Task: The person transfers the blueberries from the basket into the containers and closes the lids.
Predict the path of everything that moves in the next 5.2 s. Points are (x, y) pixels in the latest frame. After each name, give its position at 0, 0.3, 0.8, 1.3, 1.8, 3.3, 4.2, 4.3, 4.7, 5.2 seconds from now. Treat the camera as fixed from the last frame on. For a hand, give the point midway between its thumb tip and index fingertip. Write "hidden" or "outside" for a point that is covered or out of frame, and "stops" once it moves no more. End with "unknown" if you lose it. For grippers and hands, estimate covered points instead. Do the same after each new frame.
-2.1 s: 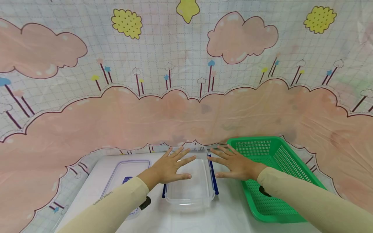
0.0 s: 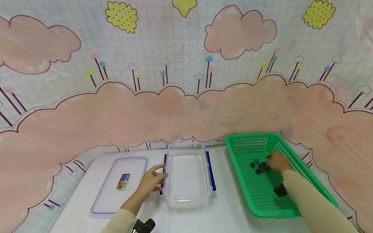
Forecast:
blueberry: (269, 168) (269, 168) (270, 166) (270, 166) (269, 166) (251, 161) (243, 163) (242, 162) (240, 161) (233, 160)
right hand: (263, 159) (265, 163) (265, 165) (265, 166) (266, 166) (247, 161) (238, 162) (237, 161) (236, 161) (229, 158)

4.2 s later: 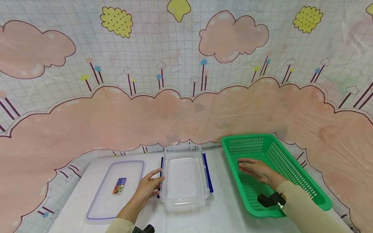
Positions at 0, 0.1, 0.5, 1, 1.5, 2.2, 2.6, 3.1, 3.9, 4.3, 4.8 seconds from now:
blueberry: (239, 164) (238, 163) (236, 162) (230, 161) (220, 160) (201, 165) (199, 162) (191, 158) (178, 165) (177, 169) (177, 171)
right hand: (234, 163) (234, 162) (232, 162) (226, 159) (217, 158) (199, 163) (195, 161) (189, 157) (175, 164) (173, 167) (173, 169)

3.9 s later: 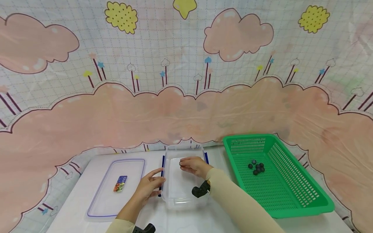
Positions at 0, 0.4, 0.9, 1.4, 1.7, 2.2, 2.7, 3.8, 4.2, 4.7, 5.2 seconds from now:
blueberry: (181, 163) (179, 167) (179, 169) (173, 170) stops
right hand: (177, 162) (175, 166) (174, 167) (176, 166) (183, 149) (233, 132) (257, 147) (257, 163) stops

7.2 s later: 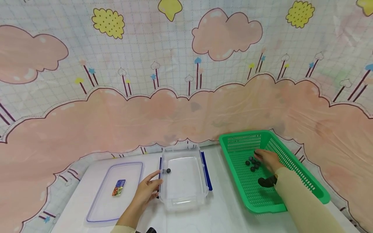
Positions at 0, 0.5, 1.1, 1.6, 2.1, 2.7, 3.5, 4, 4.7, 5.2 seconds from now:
blueberry: (256, 153) (249, 151) (236, 151) (228, 152) (220, 150) (210, 150) (196, 156) (191, 155) (182, 158) (179, 164)
right hand: (252, 151) (245, 149) (234, 149) (225, 150) (218, 149) (207, 148) (193, 154) (188, 153) (178, 157) (175, 162)

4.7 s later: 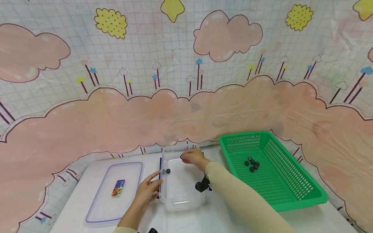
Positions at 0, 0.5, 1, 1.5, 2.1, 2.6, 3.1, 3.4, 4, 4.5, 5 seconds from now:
blueberry: (182, 157) (179, 162) (179, 165) (178, 166) (177, 167) (171, 162) stops
right hand: (178, 156) (175, 161) (175, 165) (174, 166) (174, 166) (174, 165) (175, 161) (179, 152) (235, 135) (253, 152) (252, 161)

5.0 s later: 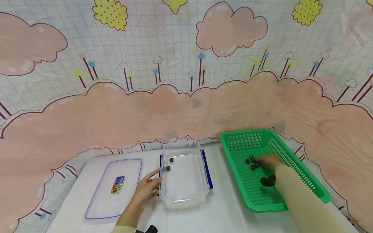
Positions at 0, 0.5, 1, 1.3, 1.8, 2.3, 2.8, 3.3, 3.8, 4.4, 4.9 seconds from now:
blueberry: (258, 162) (258, 161) (258, 161) (260, 161) (258, 157) (250, 153) (242, 152) (236, 151) (233, 151) (226, 150) (221, 148)
right hand: (254, 159) (253, 161) (255, 162) (255, 160) (254, 156) (245, 151) (237, 150) (232, 149) (227, 149) (223, 149) (218, 147)

